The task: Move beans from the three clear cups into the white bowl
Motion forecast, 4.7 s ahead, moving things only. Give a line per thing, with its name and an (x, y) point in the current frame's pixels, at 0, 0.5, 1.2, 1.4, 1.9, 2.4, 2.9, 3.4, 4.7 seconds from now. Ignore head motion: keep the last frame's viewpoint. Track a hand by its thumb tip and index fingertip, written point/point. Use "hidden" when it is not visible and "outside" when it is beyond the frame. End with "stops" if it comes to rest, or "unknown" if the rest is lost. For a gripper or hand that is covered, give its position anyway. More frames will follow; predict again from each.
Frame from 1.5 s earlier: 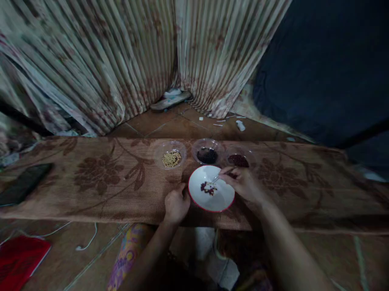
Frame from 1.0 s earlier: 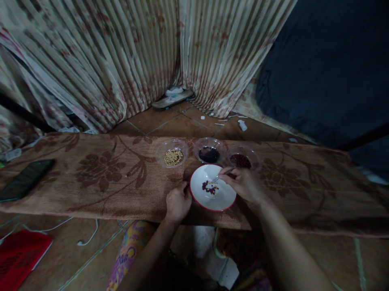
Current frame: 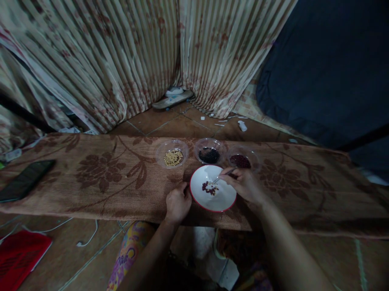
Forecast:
metal tweezers: (222, 175) (266, 157) (259, 160) (257, 161) (254, 160) (254, 160) (253, 161) (257, 160) (221, 178)
right hand: (221, 177)/(220, 179) (264, 155)/(264, 159) unknown

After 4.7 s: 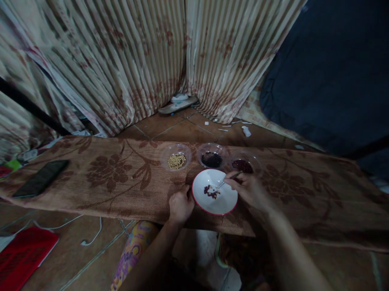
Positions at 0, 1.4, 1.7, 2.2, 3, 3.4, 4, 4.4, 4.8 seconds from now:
metal tweezers: (226, 180) (216, 155) (200, 145) (223, 177) (219, 179) (219, 178) (191, 145) (225, 164) (223, 179)
right hand: (225, 180)/(224, 182) (212, 155)/(211, 158) (196, 144)/(196, 146) (222, 177)/(221, 178) (217, 179)/(216, 179) (218, 178)/(218, 179) (190, 145)/(191, 148) (219, 163)/(220, 165) (221, 179)/(220, 180)

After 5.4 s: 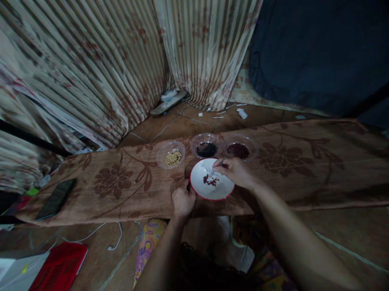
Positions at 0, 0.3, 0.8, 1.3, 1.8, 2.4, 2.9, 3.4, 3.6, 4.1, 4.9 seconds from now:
metal tweezers: (215, 169) (215, 169) (215, 169) (216, 168) (205, 150) (217, 162) (224, 169) stops
right hand: (214, 169)/(214, 171) (213, 169)/(213, 171) (213, 169)/(213, 171) (213, 169)/(214, 170) (202, 150)/(203, 153) (214, 159)/(217, 162) (221, 170)/(221, 172) stops

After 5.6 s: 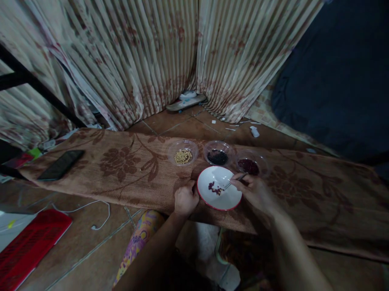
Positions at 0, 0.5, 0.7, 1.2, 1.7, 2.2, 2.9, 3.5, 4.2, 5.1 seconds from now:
metal tweezers: (234, 181) (232, 181) (231, 182) (223, 177) (223, 177) (223, 177) (223, 176) (222, 176) hidden (221, 177)
right hand: (231, 181)/(230, 182) (228, 181)/(227, 182) (229, 181)/(228, 182) (222, 178)/(220, 179) stops

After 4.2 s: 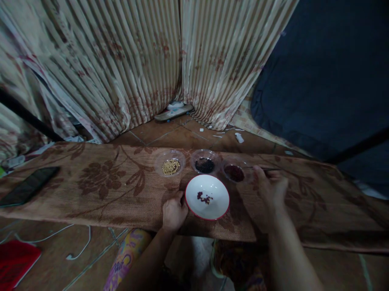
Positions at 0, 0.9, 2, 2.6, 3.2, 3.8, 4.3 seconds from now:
metal tweezers: hidden (210, 186) (261, 165) (212, 186) stops

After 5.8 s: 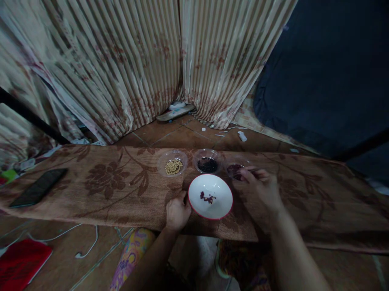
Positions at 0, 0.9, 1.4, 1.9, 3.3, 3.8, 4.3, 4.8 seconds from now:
metal tweezers: (244, 171) (216, 188) (218, 186) (260, 167) (221, 187) (256, 167) (217, 188) (212, 190)
right hand: (242, 171)/(241, 174) (214, 189)/(214, 191) (218, 185)/(217, 187) (258, 166)/(257, 168) (219, 186)/(219, 189) (254, 165)/(253, 167) (214, 191)/(213, 193) (212, 190)/(212, 191)

